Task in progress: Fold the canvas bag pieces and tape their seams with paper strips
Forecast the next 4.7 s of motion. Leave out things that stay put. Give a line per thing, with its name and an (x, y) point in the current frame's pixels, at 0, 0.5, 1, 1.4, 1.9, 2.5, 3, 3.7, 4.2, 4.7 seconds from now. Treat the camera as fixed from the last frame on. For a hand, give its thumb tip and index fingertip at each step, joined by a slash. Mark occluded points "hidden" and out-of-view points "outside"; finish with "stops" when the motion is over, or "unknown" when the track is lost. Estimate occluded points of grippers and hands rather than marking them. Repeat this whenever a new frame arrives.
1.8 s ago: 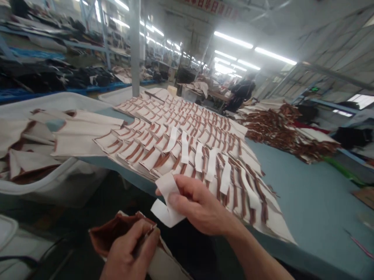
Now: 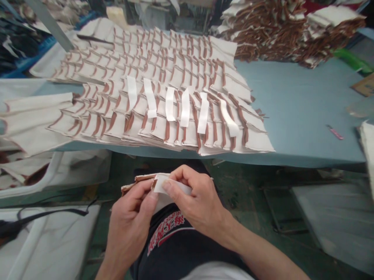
cream canvas bag piece with brown lining: (151, 191) (152, 193) (156, 193) (154, 184) (143, 183) (137, 191) (159, 213) (153, 194) (152, 198) (145, 194)
white paper strip: (165, 185) (161, 183) (163, 181) (165, 183) (163, 182) (162, 200) (166, 210) (162, 195) (170, 209) (152, 195)
left hand: (155, 188)/(162, 184) (151, 187)/(157, 183) (152, 184)/(158, 182) (157, 182)/(159, 183) (151, 189)/(156, 190) (153, 196)/(158, 203) (157, 191)/(157, 200) (150, 185)/(150, 199) (136, 184)/(140, 200) (146, 186)/(153, 202)
right hand: (163, 182)/(171, 190) (157, 180)/(166, 186) (158, 178)/(168, 183) (159, 177)/(168, 184) (154, 183)/(167, 185) (149, 191)/(164, 197) (138, 195)/(163, 199) (167, 198)/(178, 211) (189, 210)/(205, 230) (143, 200)/(160, 197)

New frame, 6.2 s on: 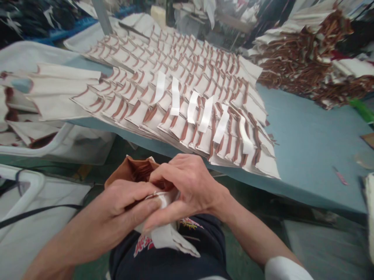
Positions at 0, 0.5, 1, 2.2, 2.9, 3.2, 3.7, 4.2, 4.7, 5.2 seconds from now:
cream canvas bag piece with brown lining: (153, 210) (158, 208) (154, 199) (158, 224) (150, 213) (170, 222) (163, 217) (155, 214) (148, 213) (139, 216)
white paper strip: (162, 227) (152, 222) (153, 220) (150, 250) hidden hidden hidden hidden hidden hidden
right hand: (128, 229)/(149, 188) (142, 180)/(170, 203) (141, 197)/(168, 203) (150, 213)/(161, 206) (142, 222)/(159, 201) (152, 201)/(172, 189) (144, 209)/(174, 186) (144, 203)/(160, 195) (157, 182)/(155, 183) (148, 192)/(152, 193)

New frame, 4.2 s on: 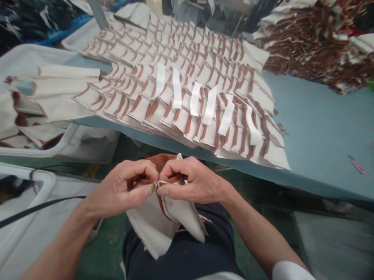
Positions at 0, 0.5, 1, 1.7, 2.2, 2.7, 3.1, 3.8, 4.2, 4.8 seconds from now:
cream canvas bag piece with brown lining: (164, 208) (157, 207) (147, 210) (151, 209) (151, 210) (150, 209) (151, 208) (164, 209) (169, 207) (164, 211)
left hand: (155, 185)/(149, 192) (149, 174)/(155, 184) (151, 178)/(142, 192) (153, 180)/(148, 189) (150, 181)/(148, 193) (154, 180)/(148, 191) (153, 179)/(153, 189) (158, 176)/(159, 184) (152, 177)/(162, 178) (149, 183)/(161, 180)
right hand: (151, 198)/(167, 189) (164, 177)/(161, 177) (155, 187)/(159, 188) (161, 183)/(160, 184) (163, 180)/(161, 184) (163, 179)/(161, 185) (163, 177)/(161, 182) (168, 179)/(168, 181) (171, 179)/(172, 183) (164, 189)/(165, 193)

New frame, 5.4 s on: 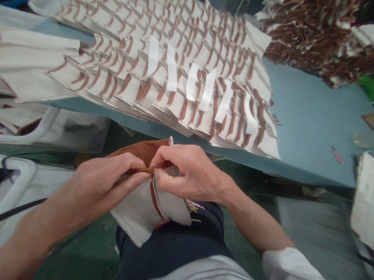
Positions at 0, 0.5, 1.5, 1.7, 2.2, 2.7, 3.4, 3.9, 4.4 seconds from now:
cream canvas bag piece with brown lining: (150, 196) (151, 195) (147, 210) (147, 213) (144, 205) (133, 208) (150, 199) (156, 191) (169, 201)
left hand: (141, 170)/(140, 179) (144, 173)/(130, 190) (152, 184)/(140, 203) (152, 192)/(145, 205) (142, 175)/(136, 189) (145, 185)/(123, 207) unknown
right hand: (161, 170)/(155, 175) (154, 174)/(159, 180) (135, 210)/(166, 187) (137, 216)/(165, 191) (149, 181)/(158, 184) (153, 188)/(151, 202) (146, 208)/(161, 179) (147, 188)/(169, 172) (149, 189)/(177, 176)

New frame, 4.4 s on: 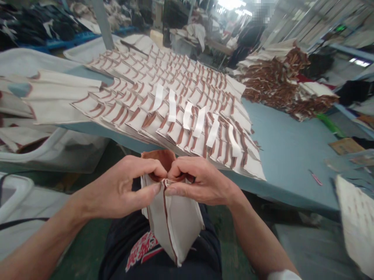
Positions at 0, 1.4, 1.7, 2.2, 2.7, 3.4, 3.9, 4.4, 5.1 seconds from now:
cream canvas bag piece with brown lining: (171, 210) (164, 211) (165, 217) (156, 215) (162, 203) (160, 208) (164, 203) (164, 208) (162, 207)
left hand: (157, 181)/(161, 193) (155, 182)/(144, 195) (161, 174)/(143, 192) (153, 183)/(144, 195) (142, 178)/(138, 192) (142, 178)/(148, 186) unknown
right hand: (158, 196)/(177, 190) (157, 189)/(165, 191) (148, 192)/(172, 185) (152, 186)/(168, 186) (153, 181)/(158, 177) (155, 182)/(168, 185) (146, 197)/(166, 195) (148, 194)/(167, 199) (153, 177)/(161, 190)

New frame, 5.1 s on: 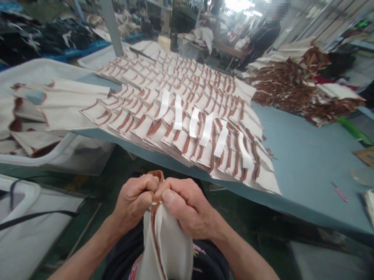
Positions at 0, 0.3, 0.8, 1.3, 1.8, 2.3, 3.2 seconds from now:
cream canvas bag piece with brown lining: (165, 237) (158, 228) (162, 226) (160, 233) (162, 236) (153, 224) (137, 242)
right hand: (157, 199)/(165, 214) (159, 193)/(160, 206) (151, 192)/(165, 195) (145, 211)/(156, 200) (151, 215)/(158, 208) (175, 183)/(174, 189) (167, 206)/(132, 194)

